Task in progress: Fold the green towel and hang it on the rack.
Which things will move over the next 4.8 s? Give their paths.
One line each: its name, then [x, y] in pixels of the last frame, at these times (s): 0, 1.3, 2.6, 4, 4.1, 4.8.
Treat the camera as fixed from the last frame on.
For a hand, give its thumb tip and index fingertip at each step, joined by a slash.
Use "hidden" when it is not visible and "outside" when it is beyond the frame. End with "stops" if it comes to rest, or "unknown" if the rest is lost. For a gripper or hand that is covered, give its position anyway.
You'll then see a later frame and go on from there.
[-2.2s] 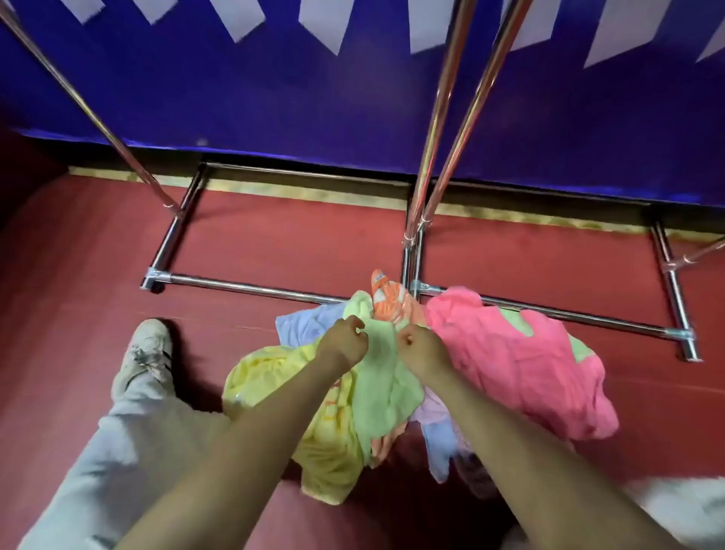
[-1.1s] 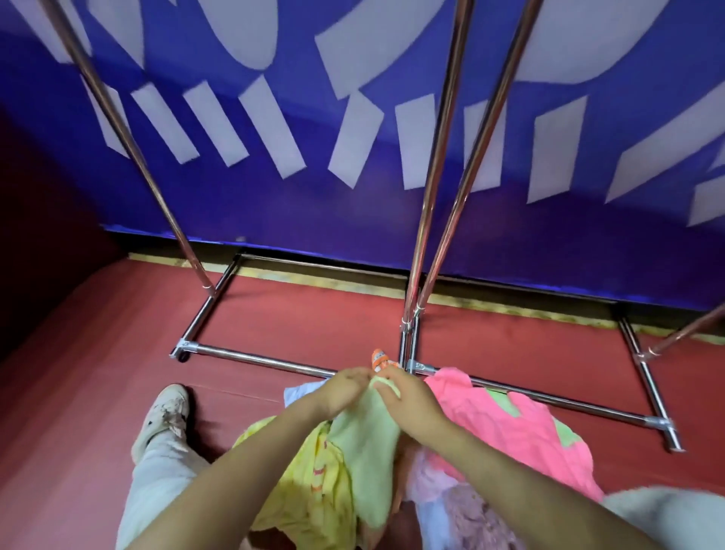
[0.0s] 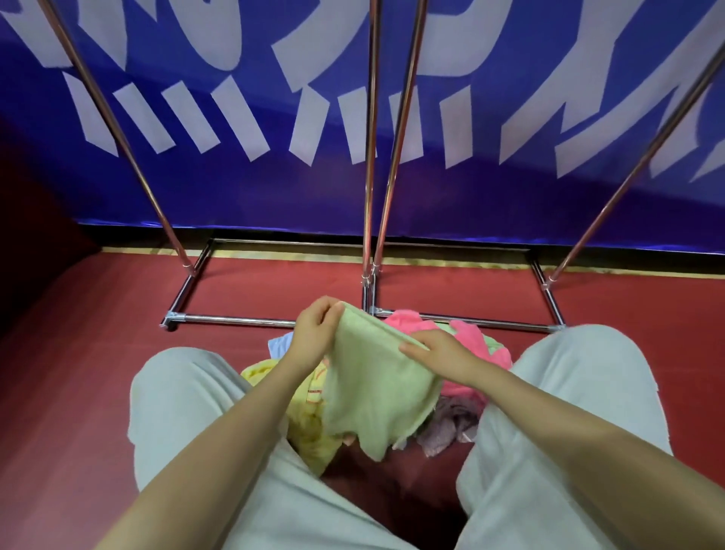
light green towel: [376, 381] [417, 367] [399, 351] [364, 367] [369, 361] [398, 373]
left hand: [339, 304]/[343, 318] [394, 311]/[408, 312] [353, 297]/[360, 299] [357, 308]/[365, 303] [355, 311]/[361, 308] [374, 330]/[373, 339]
right hand: [399, 345]/[414, 360] [429, 319]/[427, 316] [434, 338]/[435, 348] [384, 324]/[379, 334] [387, 320]/[381, 329] [420, 316]/[414, 320]

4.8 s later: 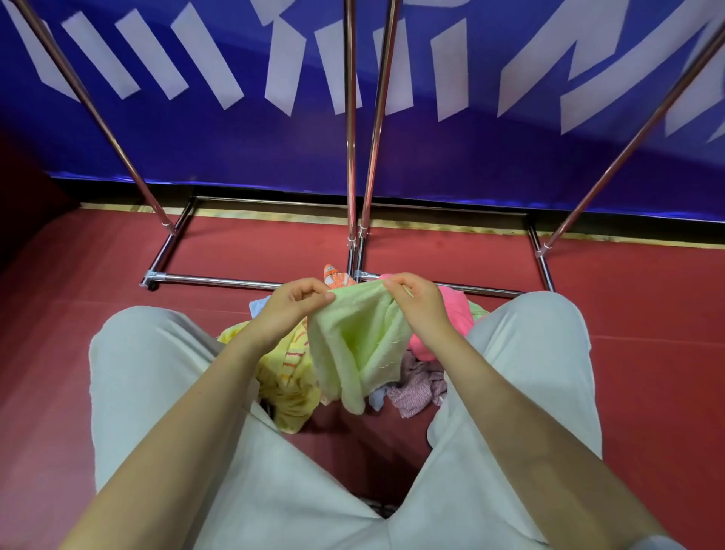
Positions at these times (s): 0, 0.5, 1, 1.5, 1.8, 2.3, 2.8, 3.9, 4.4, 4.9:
light green towel: [358, 340] [364, 329] [372, 335] [377, 325] [378, 322] [360, 307] [352, 339] [367, 328] [361, 333] [362, 343]
left hand: [334, 295]/[332, 304] [331, 303]/[325, 305] [312, 299]/[322, 296] [315, 297]/[304, 299] [304, 290]/[299, 293] [273, 268]/[280, 277] [290, 278]/[302, 272] [345, 279]/[362, 279] [341, 288]/[355, 290] [356, 294]/[363, 295]
right hand: [386, 282]/[381, 285] [423, 294]/[417, 299] [447, 296]/[445, 312] [463, 291]/[467, 307] [475, 276]/[475, 294] [466, 273]/[459, 280] [426, 279]/[416, 277] [374, 280]/[368, 280] [374, 286]/[372, 292] [367, 290]/[362, 289]

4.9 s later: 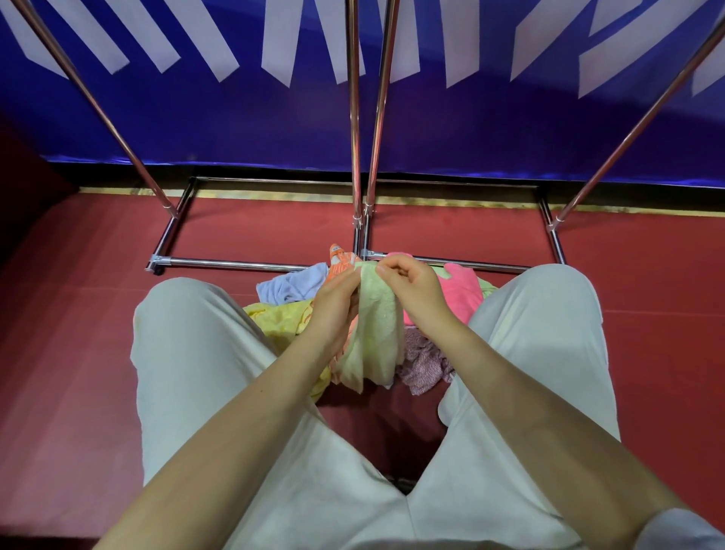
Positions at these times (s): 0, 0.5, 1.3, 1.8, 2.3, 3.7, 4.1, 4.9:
light green towel: [375, 324] [379, 321] [356, 318] [354, 345] [301, 316] [344, 325] [347, 310] [369, 303]
left hand: [368, 274]/[375, 275] [373, 272]/[375, 283] [345, 256]/[361, 257] [334, 252]/[348, 263] [214, 245]/[221, 246] [241, 264]/[250, 277] [258, 254]/[274, 264] [249, 257]/[263, 267]
right hand: [379, 270]/[374, 270] [382, 266]/[386, 270] [367, 288]/[369, 293] [376, 307]/[393, 329] [384, 324]/[399, 342] [424, 296]/[425, 291] [440, 288]/[446, 287] [463, 249]/[465, 250]

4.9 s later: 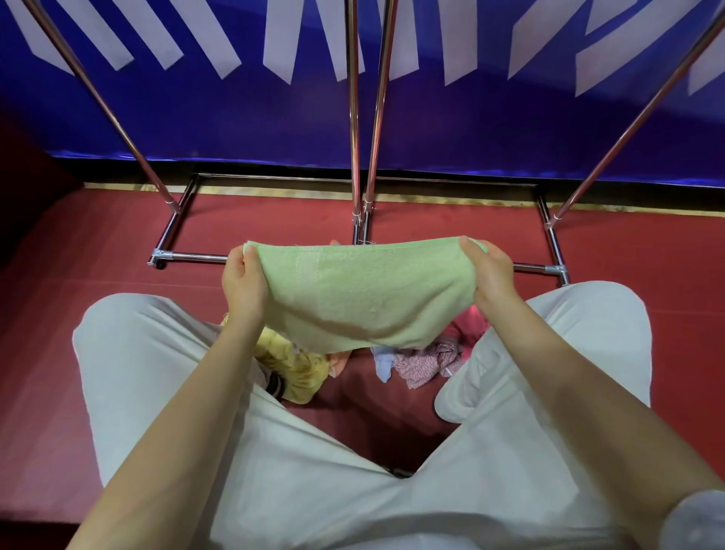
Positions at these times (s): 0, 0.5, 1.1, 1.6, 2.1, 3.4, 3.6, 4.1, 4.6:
light green towel: [365, 293] [367, 304] [361, 282] [359, 301] [350, 285] [365, 301] [352, 292] [340, 290] [341, 302]
left hand: [248, 246]/[262, 257] [293, 264]/[294, 270] [335, 248]/[348, 256] [332, 251]/[348, 252] [333, 249]/[350, 254] [348, 239]/[366, 242] [331, 230]/[347, 242] [308, 236]/[315, 249] [315, 253]/[326, 257]
right hand: [456, 241]/[458, 243] [437, 261]/[438, 265] [378, 249]/[377, 242] [356, 257]/[351, 247] [365, 256]/[353, 252] [364, 249]/[359, 244] [358, 260]/[359, 252] [372, 267]/[380, 246] [379, 284]/[391, 284]

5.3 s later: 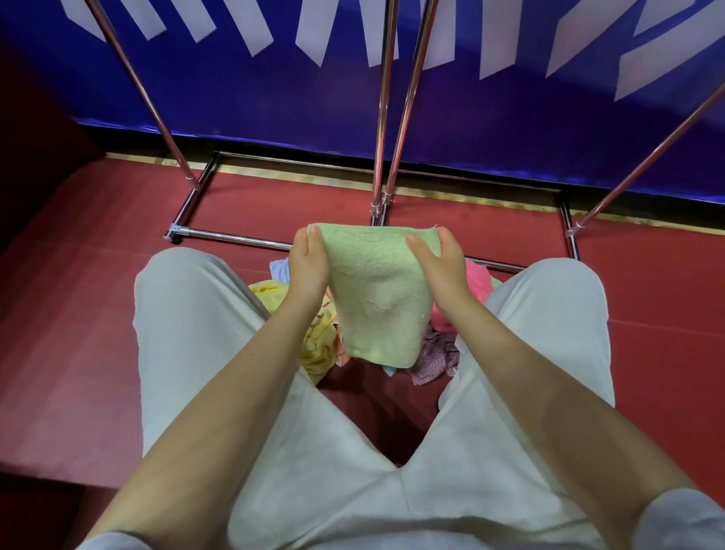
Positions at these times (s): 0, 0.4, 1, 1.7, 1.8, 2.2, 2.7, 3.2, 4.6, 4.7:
light green towel: [378, 293] [375, 282] [385, 295] [378, 292] [377, 291] [377, 295] [386, 298] [370, 267] [324, 286] [327, 287]
left hand: [310, 226]/[324, 240] [316, 224]/[331, 237] [349, 241]/[365, 253] [359, 240]/[377, 246] [359, 238]/[373, 246] [364, 238]/[380, 242] [372, 241]/[378, 243] [342, 214]/[368, 223] [257, 217]/[263, 222] [254, 223]/[264, 228]
right hand: [414, 237]/[423, 234] [412, 234]/[416, 244] [407, 243]/[412, 255] [386, 252]/[381, 237] [384, 253]/[378, 240] [389, 247]/[389, 246] [401, 238]/[399, 235] [384, 240]/[390, 258] [356, 291]/[352, 296] [362, 293]/[357, 297]

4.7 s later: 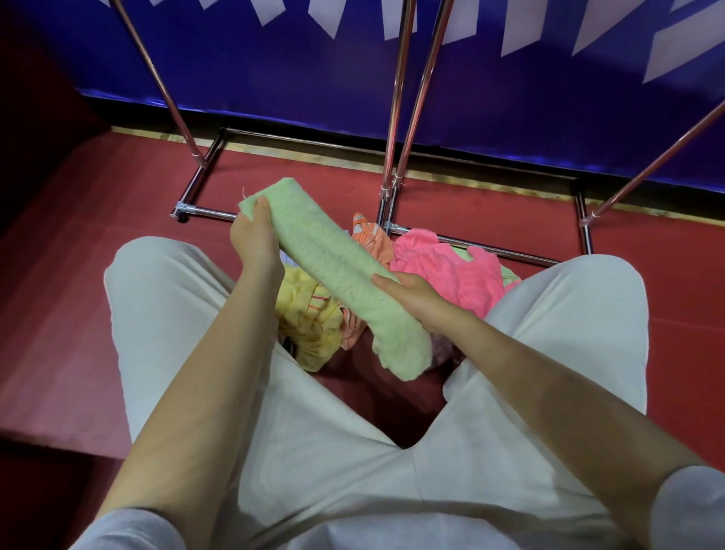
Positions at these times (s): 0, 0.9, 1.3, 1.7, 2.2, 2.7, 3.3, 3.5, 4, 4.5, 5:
light green towel: [338, 270] [394, 242] [366, 111] outside outside outside outside outside outside outside outside
left hand: [264, 202]/[275, 207] [367, 214]/[384, 211] [321, 37]/[328, 64] outside outside outside outside outside outside outside [303, 99]/[321, 116]
right hand: [373, 276]/[368, 281] [386, 199]/[379, 204] [345, 27]/[367, 65] outside outside outside outside outside outside outside [366, 116]/[354, 117]

